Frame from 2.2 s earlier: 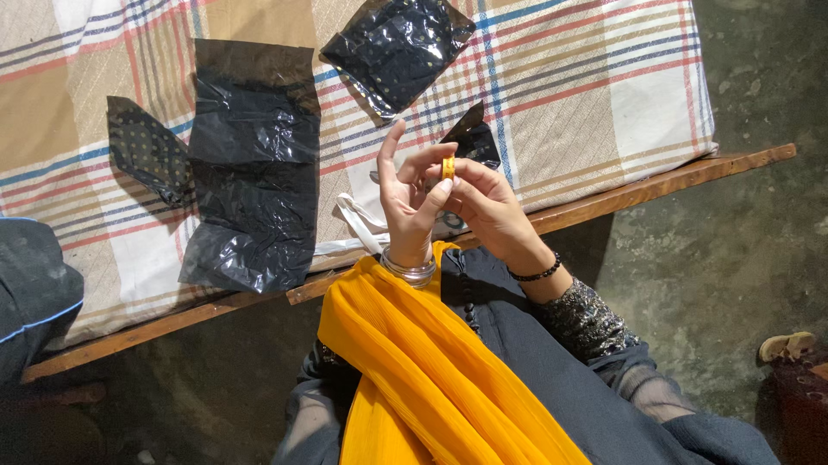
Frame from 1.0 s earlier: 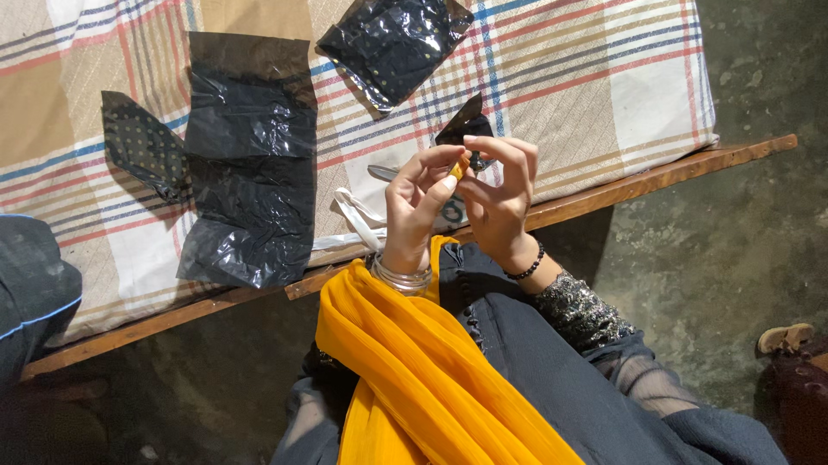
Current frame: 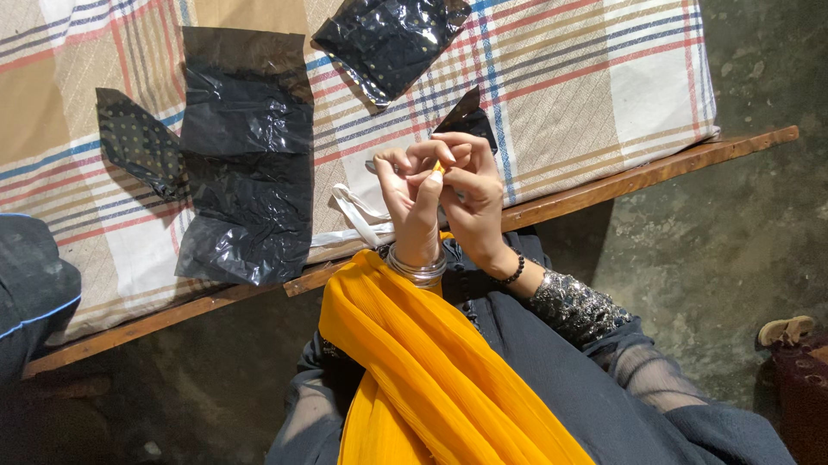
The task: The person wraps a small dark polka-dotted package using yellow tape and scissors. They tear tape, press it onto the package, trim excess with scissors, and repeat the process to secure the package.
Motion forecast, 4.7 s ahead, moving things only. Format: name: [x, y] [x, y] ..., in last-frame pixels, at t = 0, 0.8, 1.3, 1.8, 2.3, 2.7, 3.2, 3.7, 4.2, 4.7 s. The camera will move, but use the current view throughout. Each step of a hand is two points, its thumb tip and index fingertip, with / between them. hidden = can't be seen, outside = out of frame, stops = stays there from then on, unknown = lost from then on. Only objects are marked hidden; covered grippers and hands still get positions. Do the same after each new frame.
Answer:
small yellow tape roll: [439, 169] [442, 159] [443, 165] [441, 163] [447, 160] [453, 158] [456, 163] [436, 173] [424, 167] [441, 170]
left hand: [439, 176]/[410, 166] [444, 175]/[439, 146] [439, 179]/[410, 126] [440, 174]/[433, 133] [433, 180]/[409, 127] [445, 172]/[452, 142] [448, 190]/[442, 141] [436, 184]/[405, 141] [429, 183]/[370, 136] [413, 176]/[405, 135]
right hand: [434, 181]/[423, 180] [445, 171]/[443, 159] [440, 169]/[436, 151] [445, 169]/[444, 152] [437, 175]/[438, 166] [453, 161]/[481, 134] [453, 156]/[462, 143] [438, 167]/[447, 158] [430, 174]/[436, 157] [444, 164]/[438, 151]

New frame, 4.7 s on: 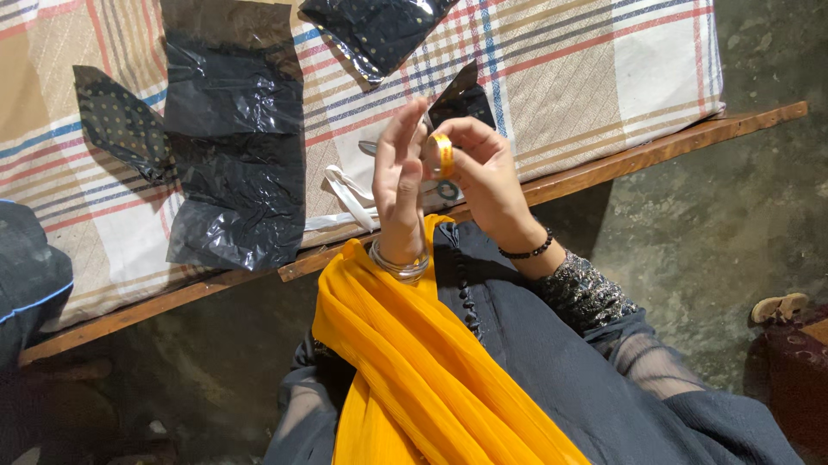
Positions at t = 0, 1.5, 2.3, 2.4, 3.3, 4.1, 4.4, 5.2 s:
small yellow tape roll: [441, 156] [439, 138] [427, 141] [426, 141] [427, 140] [429, 148] stops
left hand: [412, 163]/[403, 119] [440, 158]/[427, 143] [421, 150]/[429, 159] [418, 151]/[425, 159] [416, 153]/[424, 159] [422, 156]/[427, 163] [417, 155]/[422, 162] [425, 155]/[428, 163]
right hand: [445, 150]/[439, 137] [453, 135]/[419, 133] [437, 143]/[416, 133] [437, 145]/[416, 133] [432, 147]/[426, 130] [432, 147]/[431, 130] [423, 149]/[412, 135] [434, 139]/[425, 122]

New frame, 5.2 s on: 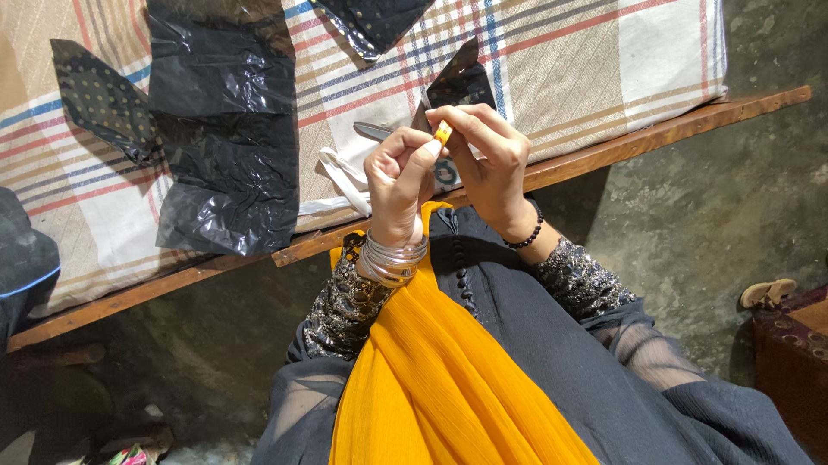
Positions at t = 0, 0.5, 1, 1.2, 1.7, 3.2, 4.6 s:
small yellow tape roll: [441, 133] [447, 126] [436, 143] [435, 147] [422, 165] [378, 117] [363, 79]
left hand: [433, 144]/[436, 152] [445, 143]/[428, 116] [435, 133]/[431, 120] [436, 131]/[428, 119] [406, 120]/[410, 121] [342, 107]/[346, 108] [329, 91]/[332, 89]
right hand: [443, 128]/[434, 109] [451, 124]/[437, 102] [441, 136]/[430, 117] [442, 141]/[430, 118] [425, 160]/[425, 136] [441, 178]/[447, 159] [425, 160]/[424, 194]

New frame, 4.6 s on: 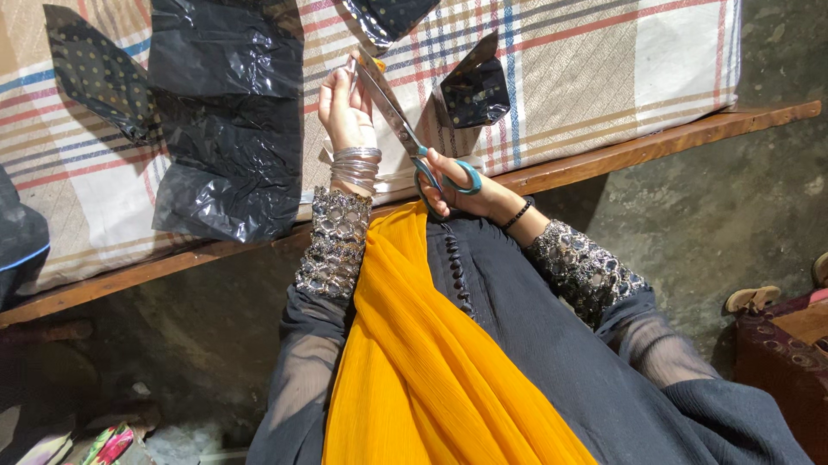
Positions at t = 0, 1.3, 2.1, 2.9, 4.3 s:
small yellow tape roll: [374, 65] [374, 73] hidden [354, 120] [354, 120]
teal-handled scissors: [410, 138] [408, 147] [426, 115] stops
left hand: [339, 74]/[342, 73] [341, 83]/[347, 80] [363, 109]/[365, 111] [434, 119]/[412, 100] [470, 66]/[474, 64]
right hand: [435, 150]/[431, 185] [432, 152]/[435, 188] [429, 154]/[444, 124] [444, 101]/[429, 124] [483, 65]/[482, 18]

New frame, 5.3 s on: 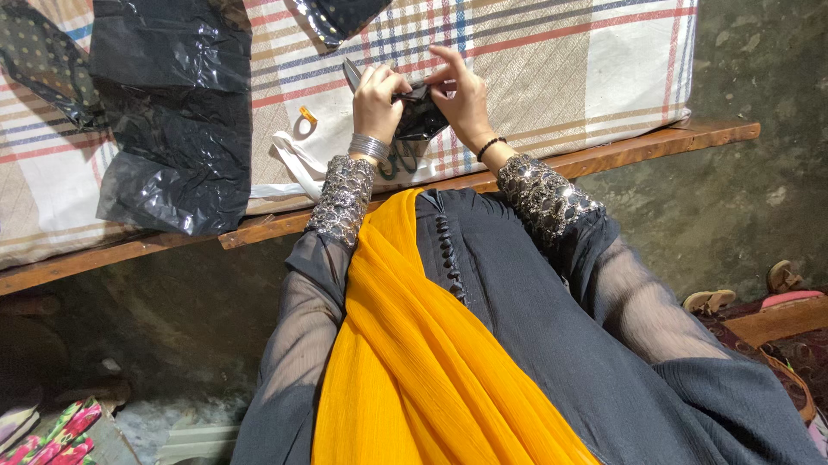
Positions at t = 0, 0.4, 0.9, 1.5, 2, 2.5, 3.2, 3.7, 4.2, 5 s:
small dark polka-dotted package: [420, 111] [423, 107] [418, 104] [412, 93] stops
left hand: [397, 93]/[405, 90] [405, 109]/[409, 102] [400, 120]/[407, 100] [394, 118]/[415, 99] [395, 120]/[421, 105] [400, 126]/[410, 115] [385, 117]/[410, 97] [388, 120]/[407, 101] [383, 120]/[404, 103] [380, 118]/[405, 99]
right hand: [427, 87]/[431, 44] [435, 91]/[431, 55] [437, 96]/[444, 50] [428, 127]/[424, 92] [435, 104]/[429, 100] [414, 107]/[421, 100] [421, 99]/[422, 97] [416, 207]/[419, 209] [598, 442]/[567, 454] [589, 424]/[576, 409]

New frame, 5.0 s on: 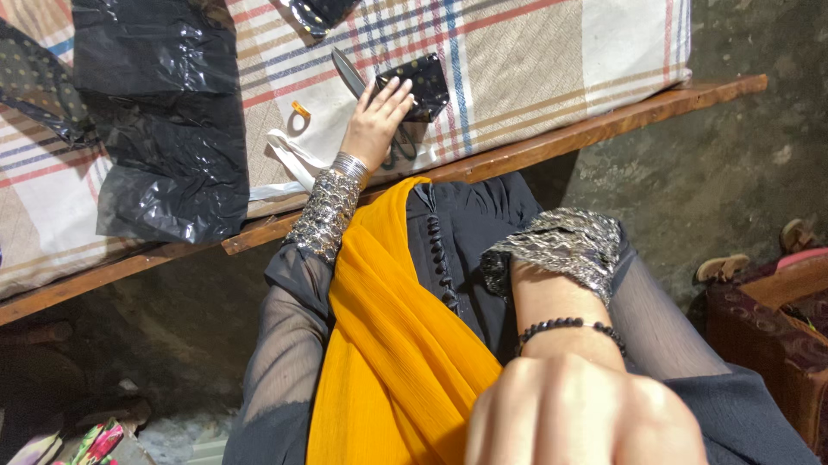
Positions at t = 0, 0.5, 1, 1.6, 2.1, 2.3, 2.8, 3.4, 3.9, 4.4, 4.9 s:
left hand: [387, 118]/[409, 96] [388, 119]/[410, 96] [388, 126]/[411, 97] [384, 126]/[408, 93] [384, 120]/[410, 95] [387, 116]/[410, 97] [391, 120]/[409, 101] [391, 119]/[404, 107] [392, 117]/[404, 105] [388, 121]/[391, 112] [310, 148]/[301, 140]
right hand: [659, 462]/[635, 433] [633, 455]/[628, 418] [407, 57]/[407, 51] [419, 93]/[427, 89] [418, 95]/[426, 92] [417, 95]/[427, 93] [418, 96]/[450, 56] [429, 89]/[437, 64] [416, 95]/[439, 63] [432, 77]/[446, 63] [460, 23]/[460, 26]

